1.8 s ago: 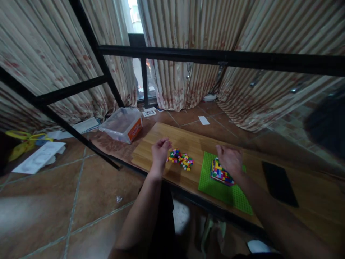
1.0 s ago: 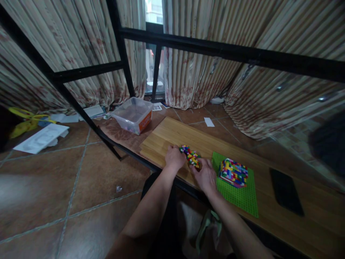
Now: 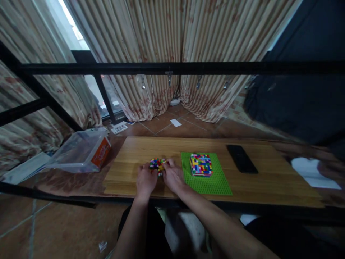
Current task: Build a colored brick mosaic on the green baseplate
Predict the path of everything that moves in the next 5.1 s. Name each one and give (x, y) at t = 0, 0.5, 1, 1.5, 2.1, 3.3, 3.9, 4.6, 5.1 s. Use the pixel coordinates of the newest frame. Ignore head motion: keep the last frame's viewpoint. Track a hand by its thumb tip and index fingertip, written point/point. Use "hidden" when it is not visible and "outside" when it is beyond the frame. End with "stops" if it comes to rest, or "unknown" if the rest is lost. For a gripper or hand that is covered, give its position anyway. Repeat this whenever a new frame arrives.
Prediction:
long yellow brick: hidden hidden (175, 167) (216, 170) (211, 164) (209, 165) stops
left hand: (154, 170)/(150, 164) (153, 169)/(150, 165) (150, 166)/(148, 164) (175, 167)/(176, 164) (198, 159)/(193, 152) (204, 163)/(195, 152) (204, 163)/(195, 153) (189, 156)/(185, 150) (165, 175)/(168, 171)
right hand: (164, 170)/(162, 166) (162, 167)/(160, 165) (178, 168)/(172, 167) (219, 173)/(215, 171) (215, 165)/(211, 165) (211, 164)/(210, 163) (212, 163)/(212, 164) (217, 159)/(216, 163) (216, 161)/(214, 163)

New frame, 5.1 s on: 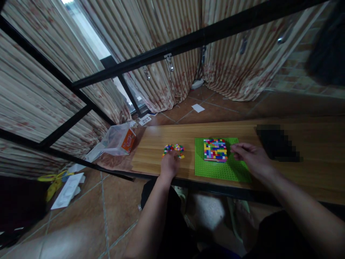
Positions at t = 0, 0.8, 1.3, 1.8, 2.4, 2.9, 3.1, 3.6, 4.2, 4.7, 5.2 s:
dark purple brick: hidden hidden hidden hidden hidden hidden hidden (182, 152) (186, 154) (189, 155) (202, 163)
left hand: (177, 158)/(180, 155) (181, 153)/(181, 148) (182, 153)/(187, 151) (183, 156)/(188, 151) (162, 157)/(163, 152) (167, 159)/(170, 154) (169, 160)/(173, 155) (163, 151)/(166, 146) (175, 143)/(179, 139) (179, 143)/(183, 139) (191, 153)/(193, 154)
right hand: (231, 145)/(231, 147) (231, 145)/(231, 148) (228, 146)/(229, 150) (230, 150)/(231, 151) (179, 155)/(176, 155) (174, 152)/(169, 154) (176, 152)/(173, 154) (180, 155)/(178, 153) (181, 152)/(181, 151) (189, 156)/(188, 156) (199, 167)/(201, 163)

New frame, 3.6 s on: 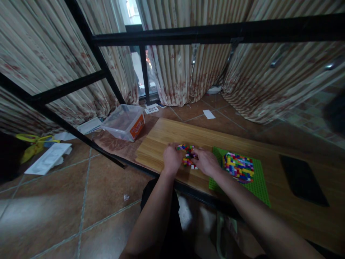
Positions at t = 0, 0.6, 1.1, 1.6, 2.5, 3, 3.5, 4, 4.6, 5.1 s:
dark purple brick: (196, 156) (202, 160) (208, 164) (224, 177) (215, 169) (206, 165) (207, 160) (231, 179) (250, 174) (253, 173)
left hand: (176, 149)/(180, 144) (193, 145)/(197, 142) (198, 146)/(202, 142) (207, 161)/(208, 162) (219, 173)/(213, 173) (202, 155)/(200, 159) (203, 156)/(203, 158) (237, 185)/(232, 182) (247, 190)/(244, 172) (255, 193)/(249, 173)
right hand: (193, 158)/(191, 155) (197, 157)/(195, 155) (209, 165)/(205, 164) (222, 181)/(222, 176) (216, 172)/(214, 169) (206, 168)/(204, 167) (211, 164)/(206, 159) (238, 185)/(231, 179) (254, 174)/(251, 171) (255, 173)/(253, 171)

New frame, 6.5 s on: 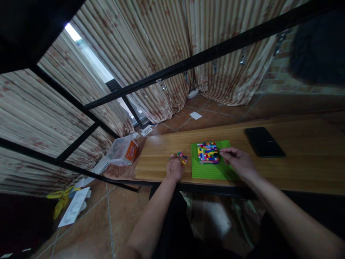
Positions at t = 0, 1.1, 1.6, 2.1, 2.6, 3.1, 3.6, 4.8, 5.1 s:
small yellow brick: (183, 163) (196, 157) (200, 153) (207, 153) (208, 153) (209, 153) hidden hidden hidden
left hand: (183, 165)/(187, 161) (194, 160)/(195, 159) (199, 157)/(200, 157) (204, 156)/(207, 153) (206, 156)/(209, 154) (208, 155)/(211, 155) (207, 155)/(210, 157) (183, 165)/(184, 161) (182, 164)/(184, 161)

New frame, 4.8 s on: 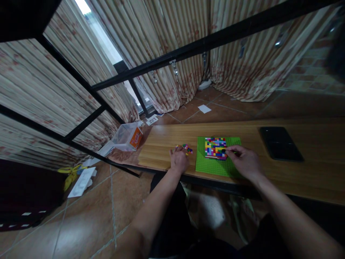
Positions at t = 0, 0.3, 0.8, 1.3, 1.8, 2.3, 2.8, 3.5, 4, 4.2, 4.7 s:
small yellow brick: hidden hidden (191, 152) (207, 149) (214, 148) (215, 148) hidden hidden hidden hidden hidden
left hand: (187, 157)/(188, 154) (186, 156)/(188, 153) (192, 154)/(195, 151) (204, 152)/(208, 150) (212, 150)/(213, 148) (212, 151)/(215, 150) (212, 149)/(216, 151) (169, 154)/(171, 150) (174, 152)/(177, 150) (178, 151)/(179, 150) (180, 151)/(181, 150)

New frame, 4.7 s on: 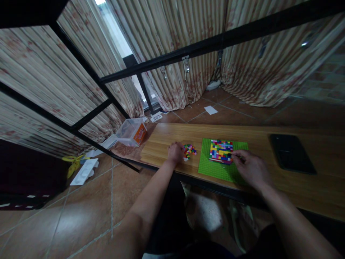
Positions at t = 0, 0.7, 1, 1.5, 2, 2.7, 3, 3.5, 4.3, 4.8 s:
light purple brick: hidden (217, 155) (218, 160) (235, 152) (225, 152) (225, 153) (227, 154) (227, 155) hidden hidden
left hand: (183, 150)/(184, 149) (218, 159)/(216, 157) (221, 163)/(217, 158) (212, 161)/(214, 156) (212, 162)/(215, 157) (212, 163)/(215, 158) (212, 163)/(215, 158) (211, 161)/(214, 158) (198, 155)/(201, 152) (213, 151)/(218, 149)
right hand: (233, 156)/(231, 155) (220, 159)/(217, 157) (220, 160)/(217, 160) (236, 152)/(233, 152) (228, 152)/(224, 154) (227, 152)/(226, 154) (226, 152)/(229, 151) (225, 152)/(229, 152) (231, 152)/(232, 151) (231, 150)/(231, 151)

